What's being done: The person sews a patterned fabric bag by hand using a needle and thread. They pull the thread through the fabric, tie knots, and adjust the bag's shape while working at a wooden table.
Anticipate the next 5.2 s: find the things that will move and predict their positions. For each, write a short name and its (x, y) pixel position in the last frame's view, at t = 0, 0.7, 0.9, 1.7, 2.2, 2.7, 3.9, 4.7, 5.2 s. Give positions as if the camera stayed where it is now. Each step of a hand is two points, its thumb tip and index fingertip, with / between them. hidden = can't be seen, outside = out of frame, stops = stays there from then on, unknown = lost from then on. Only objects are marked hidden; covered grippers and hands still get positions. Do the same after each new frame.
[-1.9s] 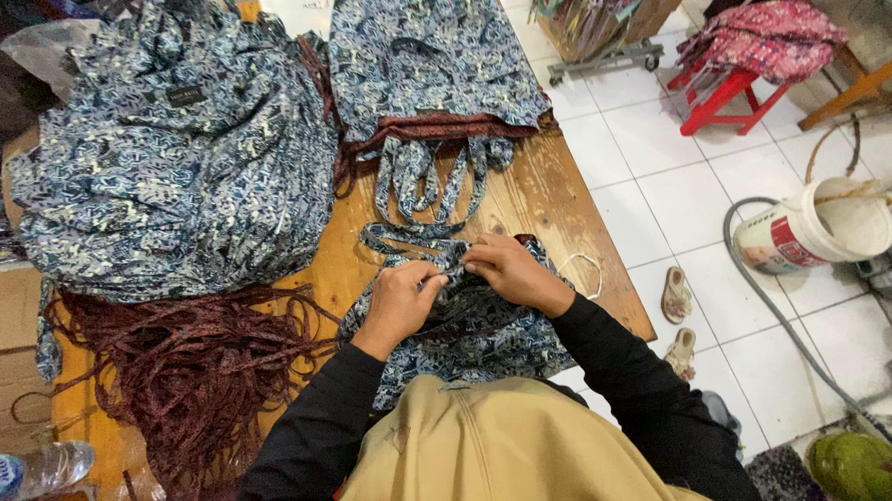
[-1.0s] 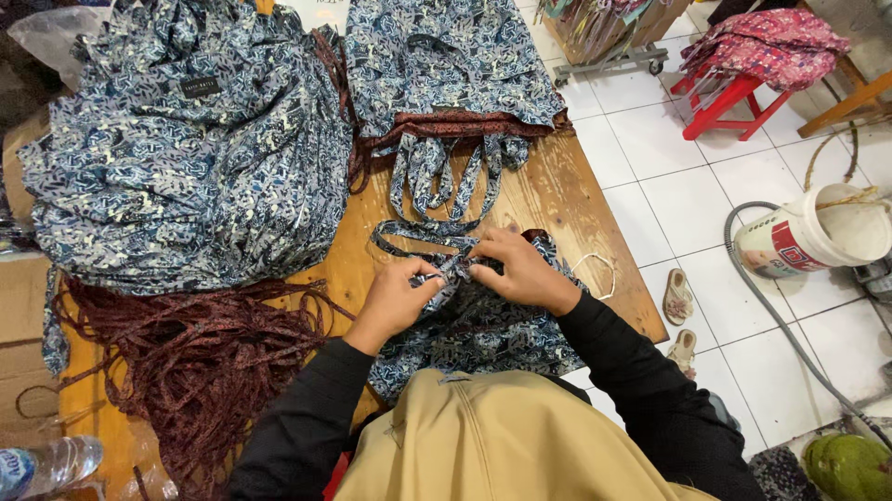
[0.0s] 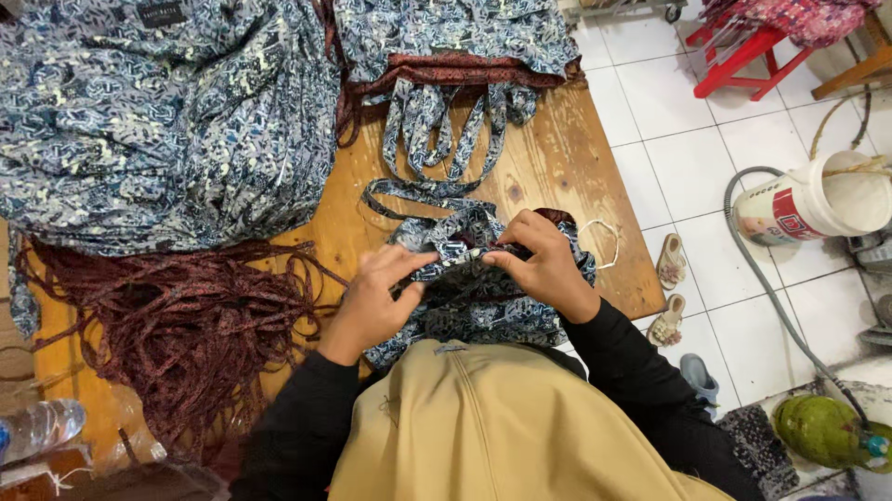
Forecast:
blue patterned fabric bag: (471, 289) (449, 284) (444, 282) (438, 268) (450, 265) (459, 280) (451, 284) (457, 283) (452, 292)
left hand: (417, 287)/(429, 259) (361, 239)/(364, 236) (345, 234)/(351, 230) (302, 262)/(322, 250) (324, 232)/(340, 200) (419, 240)/(415, 235) (439, 262)/(435, 252) (443, 261)/(439, 251) (421, 270)/(419, 262)
right hand: (487, 261)/(505, 247) (496, 222)/(507, 224) (498, 210)/(507, 211) (526, 188)/(532, 195) (544, 179)/(556, 186) (499, 219)/(505, 214) (464, 240)/(467, 237) (469, 253)/(465, 232) (458, 263)/(466, 254)

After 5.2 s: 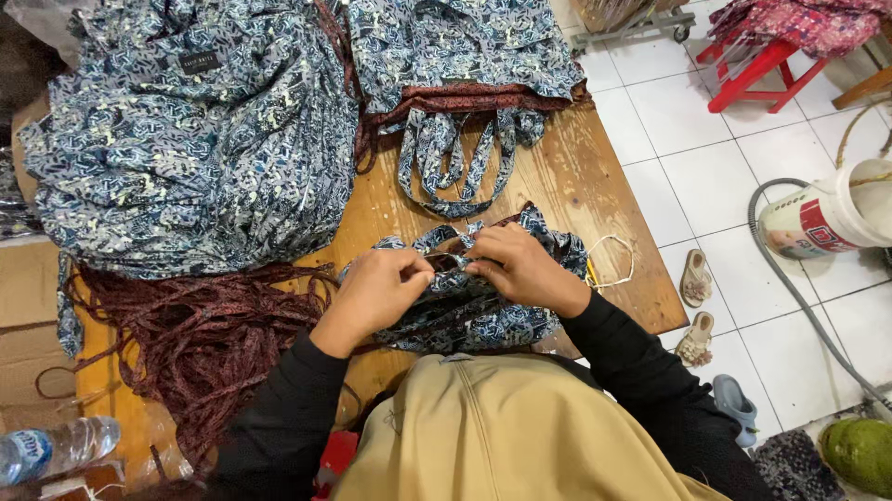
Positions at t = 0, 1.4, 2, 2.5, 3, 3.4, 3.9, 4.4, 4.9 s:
left hand: (433, 277)/(431, 271) (409, 267)/(408, 266) (414, 273)/(425, 264) (418, 277)/(426, 266) (419, 290)/(433, 267) (422, 279)/(425, 268) (410, 288)/(424, 283) (419, 301)/(424, 294) (407, 295)/(415, 286)
right hand: (468, 271)/(476, 262) (486, 264)/(486, 249) (478, 268)/(492, 262) (482, 279)/(490, 266) (482, 273)/(498, 265) (479, 273)/(494, 270) (474, 278)/(484, 280) (467, 285)/(476, 289) (475, 280)/(489, 277)

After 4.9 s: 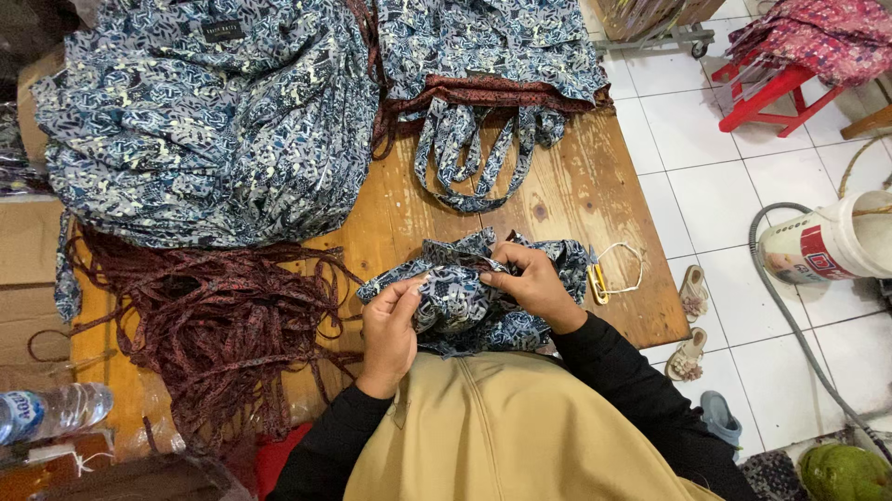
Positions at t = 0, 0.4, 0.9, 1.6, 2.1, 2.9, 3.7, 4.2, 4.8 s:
blue patterned fabric bag: (471, 302) (471, 301) (479, 300) (465, 310) (452, 302) (406, 296) (391, 318) (383, 328) (433, 296)
maroon drawstring cord: hidden hidden hidden (402, 283) (330, 288) (103, 302) (558, 192) (613, 212) (613, 212)
metal threading tweezers: hidden hidden (427, 256) (333, 272) (431, 245) (553, 212) stops
left hand: (413, 291)/(422, 282) (415, 294)/(420, 275) (387, 276)/(396, 265) (261, 269)/(276, 262) (364, 278)/(369, 288) (84, 314)/(103, 316) (90, 433)/(40, 430) (290, 322)/(291, 318) (182, 368)/(195, 347)
right hand: (483, 280)/(497, 278) (489, 285)/(492, 277) (481, 276)/(484, 268) (425, 277)/(414, 234) (463, 235)/(447, 230) (415, 311)/(417, 286) (650, 123)/(670, 102) (405, 278)/(395, 270) (622, 241)/(615, 219)

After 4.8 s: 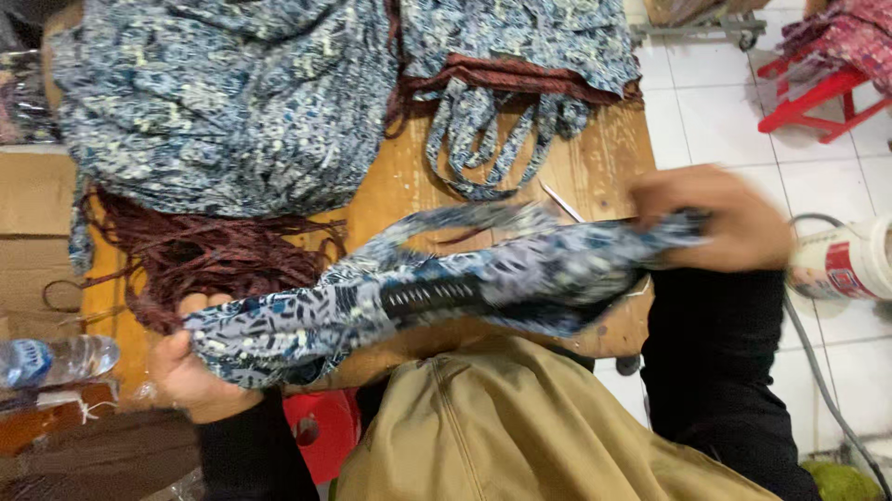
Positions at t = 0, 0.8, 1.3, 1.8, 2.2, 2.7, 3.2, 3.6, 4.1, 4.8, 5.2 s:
blue patterned fabric bag: (439, 289) (456, 264) (450, 271) (468, 255) (423, 210) (430, 278) (436, 287) stops
maroon drawstring cord: (638, 221) (638, 221) (638, 221) (638, 221) (638, 221) (621, 220) (611, 219) (636, 205) (627, 202) (686, 183) (680, 170)
left hand: (185, 333)/(200, 314) (297, 268)/(285, 264) (277, 262)/(267, 230) (326, 231)/(333, 240) (187, 204)/(196, 201) (187, 251)/(184, 235) (233, 248)/(229, 250) (208, 260)/(201, 263) (149, 316)/(144, 319) (263, 264)/(255, 268) (231, 261)/(232, 267)
right hand: (644, 256)/(640, 232) (535, 208)/(544, 198) (541, 199)/(550, 195) (565, 204)/(567, 207) (670, 172)/(676, 171) (656, 214)/(670, 210) (662, 216)/(656, 211) (723, 191)/(717, 188) (778, 141)/(769, 151) (849, 104)/(832, 126) (851, 102)/(837, 121)

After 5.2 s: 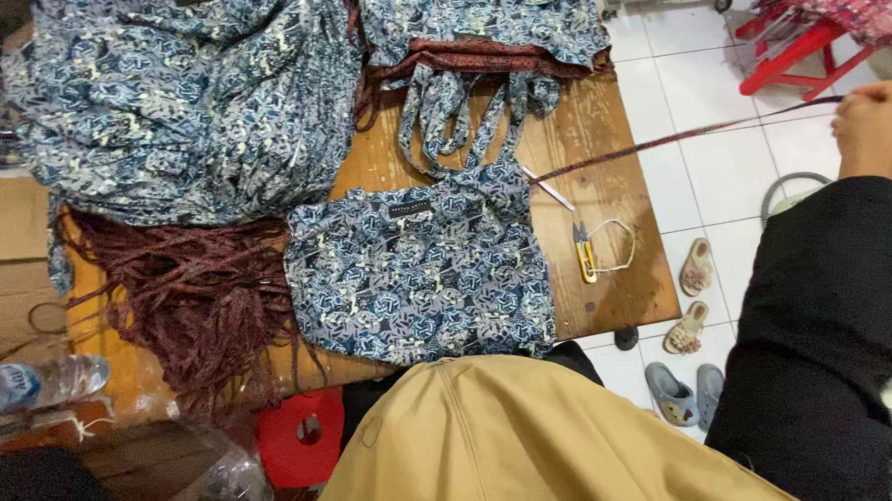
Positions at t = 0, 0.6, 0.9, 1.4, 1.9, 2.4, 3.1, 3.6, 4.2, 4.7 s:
blue patterned fabric bag: (421, 271) (421, 271) (420, 274) (427, 260) (427, 260) (427, 258) (429, 252) (447, 247) (466, 238) (456, 250)
maroon drawstring cord: (655, 142) (582, 193) (582, 189) (582, 189) (582, 189) (582, 189) (582, 189) (616, 198) (585, 187) (585, 187)
left hand: (214, 264)/(216, 270) (219, 249)/(215, 252) (290, 235)/(284, 231) (268, 223)/(269, 218) (281, 232)/(286, 227) (324, 290)/(305, 270) (377, 279)/(371, 268) (433, 206)/(394, 177) (449, 295)/(442, 280) (446, 304)/(428, 284)
right hand: (830, 60)/(816, 80) (628, 127)/(639, 124) (519, 192)/(523, 196) (572, 171)/(558, 162) (575, 173)/(582, 176) (550, 247)/(561, 226) (499, 274)/(490, 270) (565, 187)/(569, 173) (548, 194)/(548, 191) (442, 261)/(441, 220)

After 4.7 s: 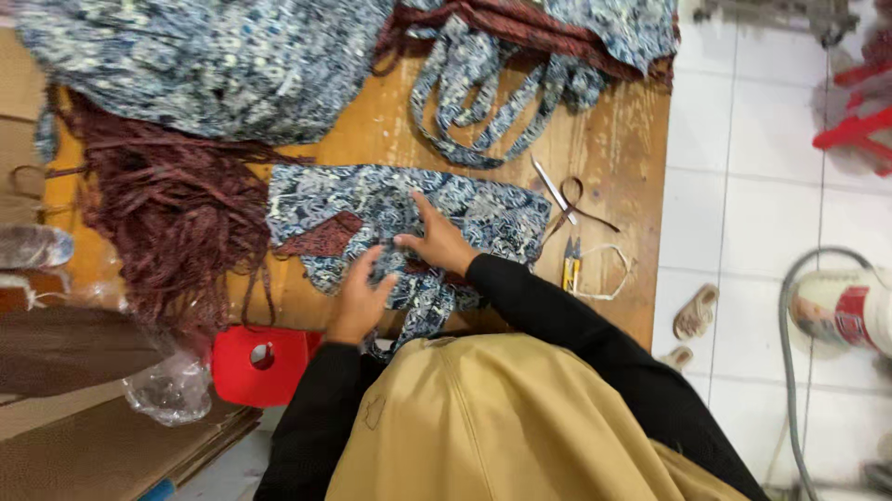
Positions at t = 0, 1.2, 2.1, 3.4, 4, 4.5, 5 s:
maroon drawstring cord: (574, 206) (280, 158) (306, 176) (437, 190) (447, 184) (452, 201) (450, 216)
metal threading tweezers: (553, 191) (553, 191) hidden (540, 145) (477, 175) (465, 187) (463, 194)
left hand: (392, 281)/(380, 256) (255, 328)/(246, 297) (83, 169)/(77, 161) (439, 196)/(444, 187) (458, 191)/(461, 187) (465, 204)/(467, 208) (458, 194)/(464, 192)
right hand: (403, 237)/(415, 195) (279, 161)/(286, 157) (456, 167)/(448, 153) (538, 142)/(538, 140) (503, 200)/(500, 177) (483, 212)/(482, 192) (485, 205)/(491, 203)

